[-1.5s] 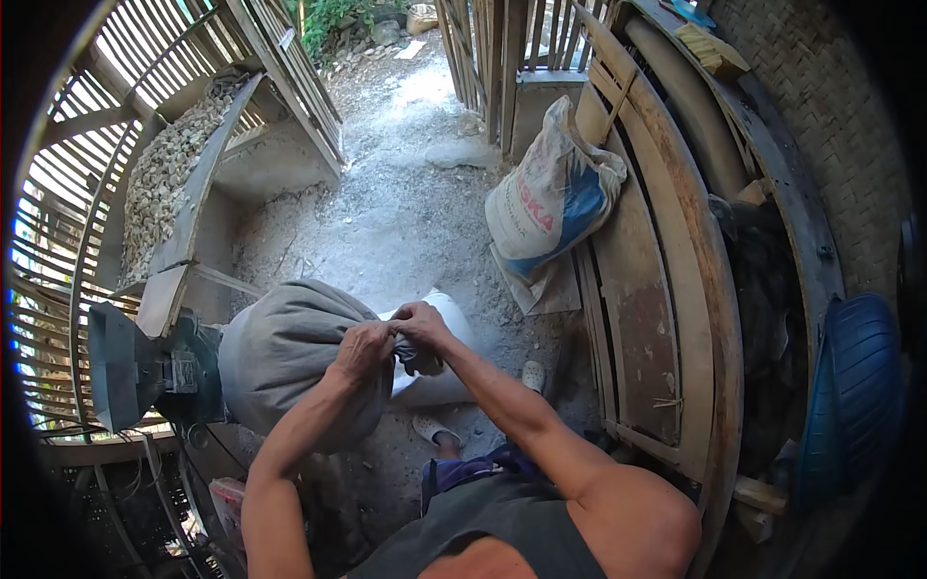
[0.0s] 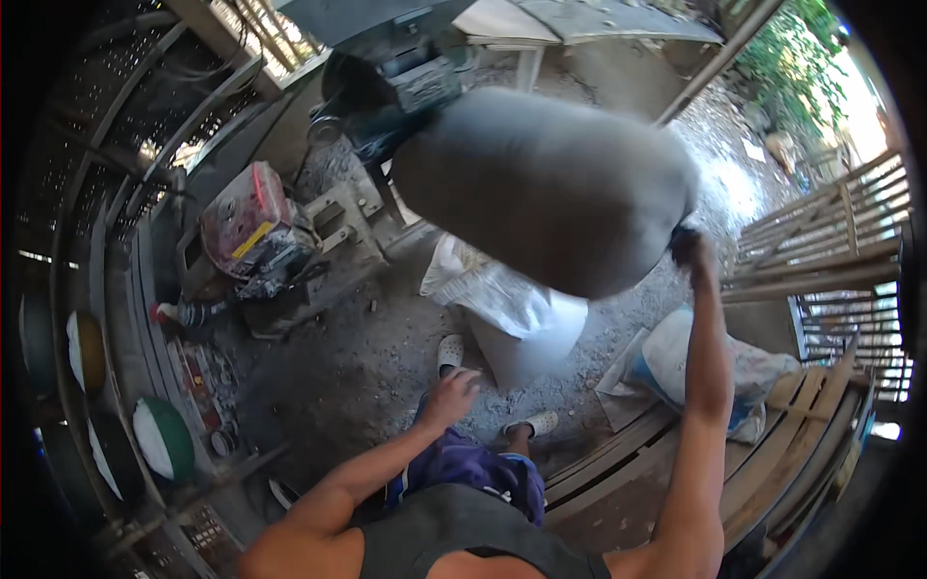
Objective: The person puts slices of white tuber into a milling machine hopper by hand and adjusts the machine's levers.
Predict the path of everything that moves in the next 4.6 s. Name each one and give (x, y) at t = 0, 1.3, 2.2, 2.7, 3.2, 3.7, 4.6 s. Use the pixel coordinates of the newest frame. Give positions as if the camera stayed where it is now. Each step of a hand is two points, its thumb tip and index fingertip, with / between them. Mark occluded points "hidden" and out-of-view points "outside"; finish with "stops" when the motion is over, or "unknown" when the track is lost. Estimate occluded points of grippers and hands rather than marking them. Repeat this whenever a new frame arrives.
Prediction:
grey cloth collection bag: (547, 188) (500, 213) stops
open white sack of flour: (510, 311) (504, 333) (508, 396) (509, 398) (558, 422) (604, 457) (608, 441)
left hand: (476, 389)/(475, 373) (443, 363)/(437, 358) (459, 421)/(451, 416) (460, 438)/(447, 431) (532, 463)/(528, 448) (576, 471)/(575, 463) (485, 421)/(486, 410)
right hand: (678, 240)/(675, 243) (592, 322)/(588, 329) (567, 429)/(573, 426) (558, 424)/(561, 426) (656, 443)/(650, 440) (667, 489)/(665, 485) (554, 460)/(556, 457)

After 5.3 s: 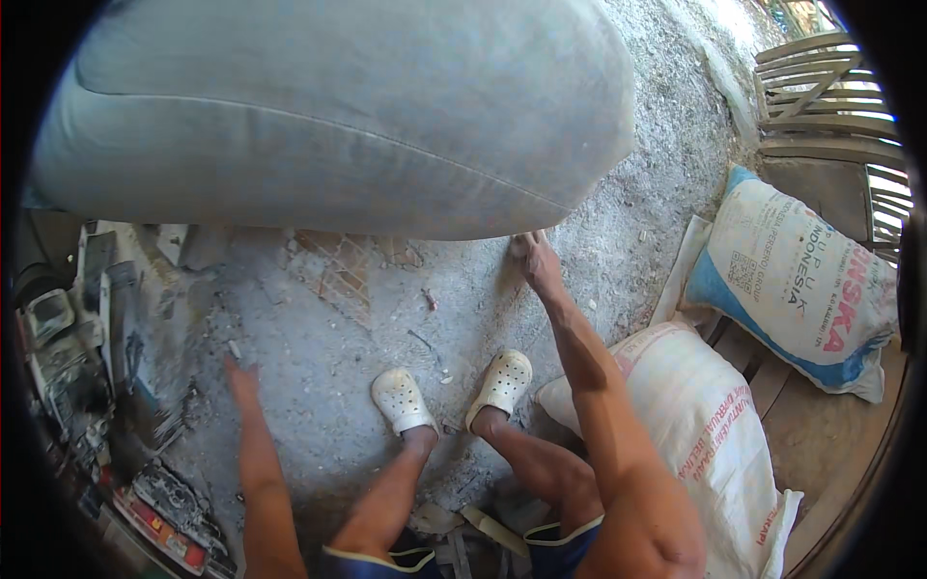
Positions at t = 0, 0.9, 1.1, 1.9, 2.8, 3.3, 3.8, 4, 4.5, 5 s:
small bunch of tuber scraps: hidden hidden hidden (584, 304) (775, 481) hidden hidden hidden hidden hidden
left hand: (252, 369)/(225, 353) (271, 409)/(268, 411) (293, 438)/(292, 443) (444, 475)/(437, 495) (814, 514)/(811, 482) unknown
right hand: (521, 255)/(520, 230) (638, 243)/(645, 248) (639, 242)/(637, 254) (579, 312)/(580, 310) (769, 408)/(739, 434) unknown

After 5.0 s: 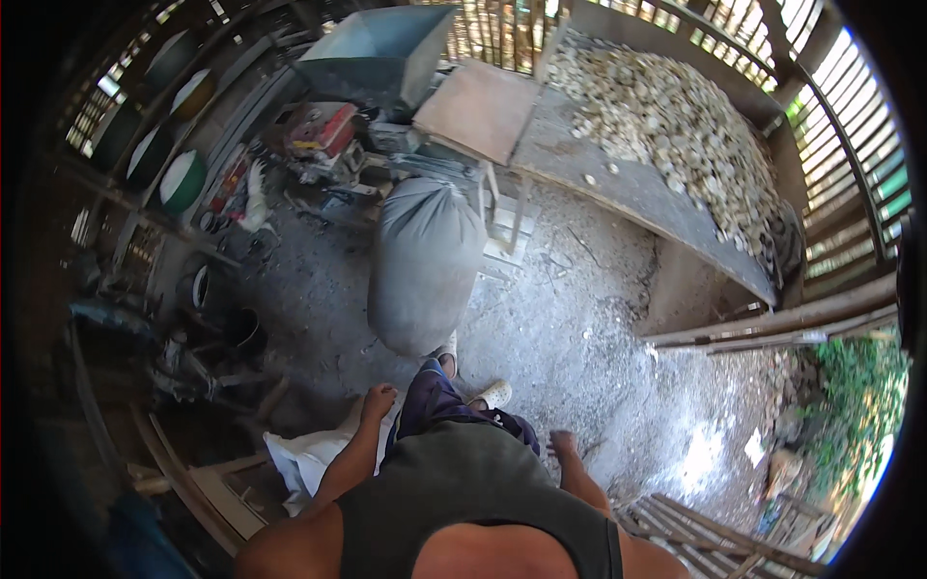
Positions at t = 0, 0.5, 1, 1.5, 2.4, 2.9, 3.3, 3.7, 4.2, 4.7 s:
left hand: (395, 392)/(391, 389) (408, 429)/(407, 435) (412, 412)/(415, 415) (496, 430)/(500, 429) (353, 469)/(370, 482) (298, 471)/(288, 485) (273, 396)/(277, 398) (231, 344)/(238, 346) (218, 255)/(217, 258) (156, 65)/(150, 56)
right hand: (548, 432)/(548, 433) (557, 372)/(561, 369) (504, 305)/(501, 307) (499, 284)/(496, 282) (421, 320)/(421, 317) (378, 324)/(383, 317) (277, 342)/(281, 342) (282, 150)/(284, 145) (340, 331)/(343, 340) (290, 223)/(302, 225)

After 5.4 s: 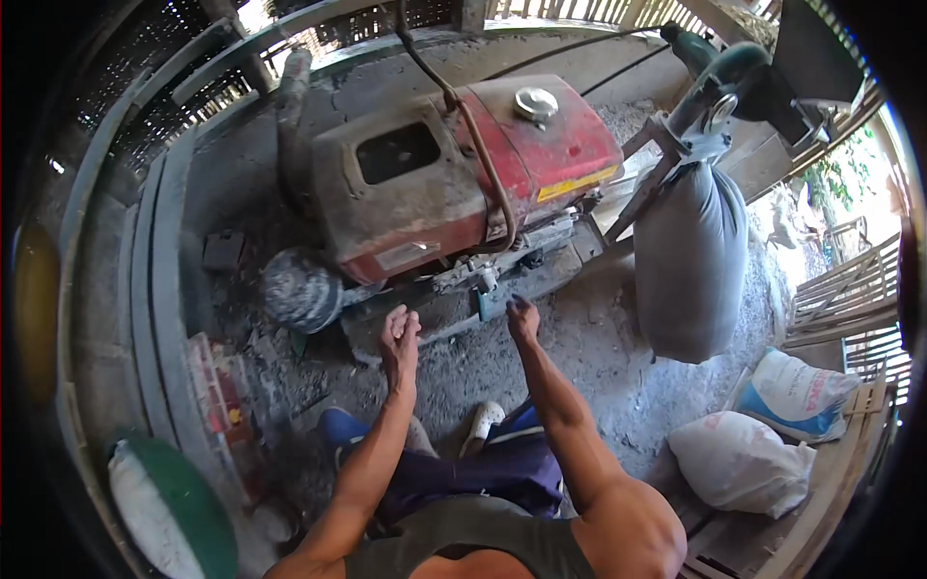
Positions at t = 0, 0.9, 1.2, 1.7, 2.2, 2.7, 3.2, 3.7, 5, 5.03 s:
left hand: (410, 314)/(406, 308) (419, 259)/(422, 266) stops
right hand: (508, 300)/(511, 294) (510, 262)/(517, 252) (533, 274)/(532, 270) (502, 304)/(489, 310) (455, 280)/(459, 274) (448, 287)/(449, 285) (444, 276)/(433, 280) stops

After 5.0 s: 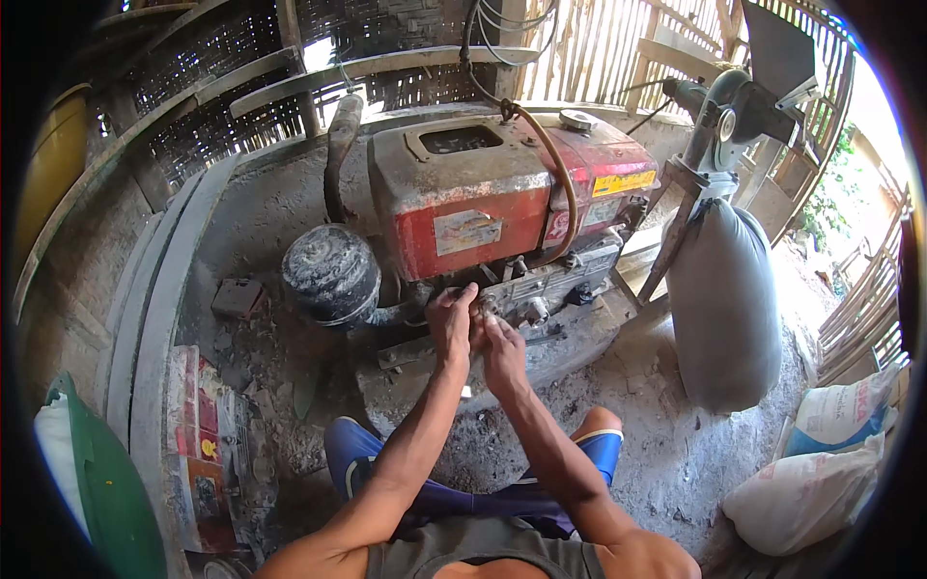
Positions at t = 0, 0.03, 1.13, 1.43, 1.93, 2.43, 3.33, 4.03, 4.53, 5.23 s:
left hand: (472, 286)/(473, 297) (472, 285)/(473, 297) (461, 292)/(458, 312) (464, 349)/(464, 371) (404, 487)/(398, 505) outside (667, 482)/(628, 482) (799, 331)/(785, 337) (822, 180)/(807, 164) (755, 128)/(736, 111)
right hand: (490, 312)/(475, 317) (492, 314)/(482, 320) (509, 352)/(497, 355) (550, 346)/(546, 343) (544, 429)/(541, 438) (616, 558)/(620, 561) (743, 534)/(736, 534) (818, 466)/(811, 477) (836, 258)/(835, 258) (765, 140)/(766, 131)

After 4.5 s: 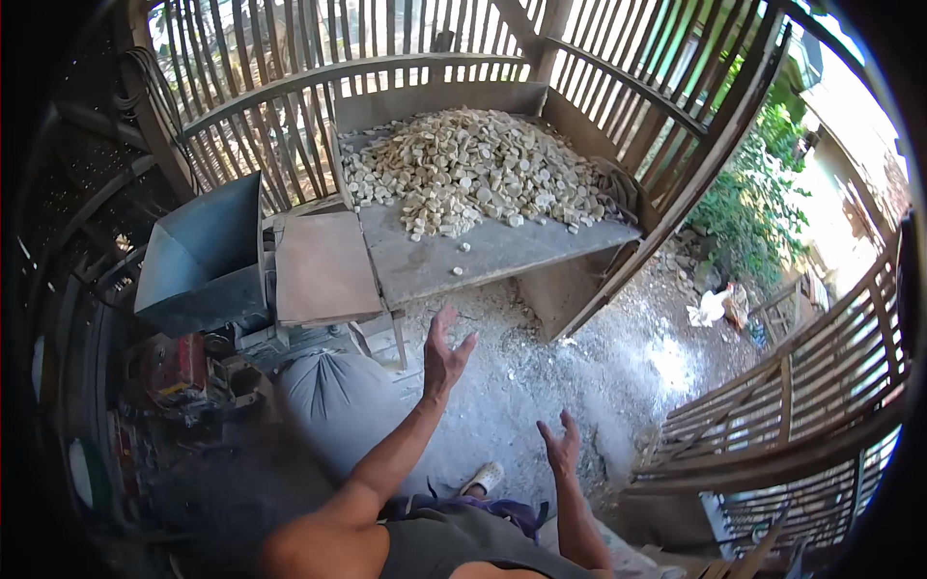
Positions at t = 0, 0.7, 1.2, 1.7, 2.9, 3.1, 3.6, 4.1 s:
handful of white tuber slices: hidden (462, 220) (446, 183) (429, 141) hidden hidden hidden hidden
handful of white tuber slices: hidden hidden hidden hidden hidden hidden (447, 216) (442, 178)
left hand: (475, 338)/(448, 308) (456, 214)/(419, 199) (444, 184)/(443, 181) (429, 140)/(419, 135) (192, 262)/(170, 248) (244, 259)/(237, 260) (424, 207)/(395, 198) (431, 179)/(427, 178)
right hand: (538, 427)/(565, 414) (470, 231)/(506, 201) (453, 188)/(467, 178) (435, 143)/(440, 135) (311, 241)/(305, 204) (438, 288)/(444, 245) (458, 223)/(495, 196) (441, 191)/(459, 174)

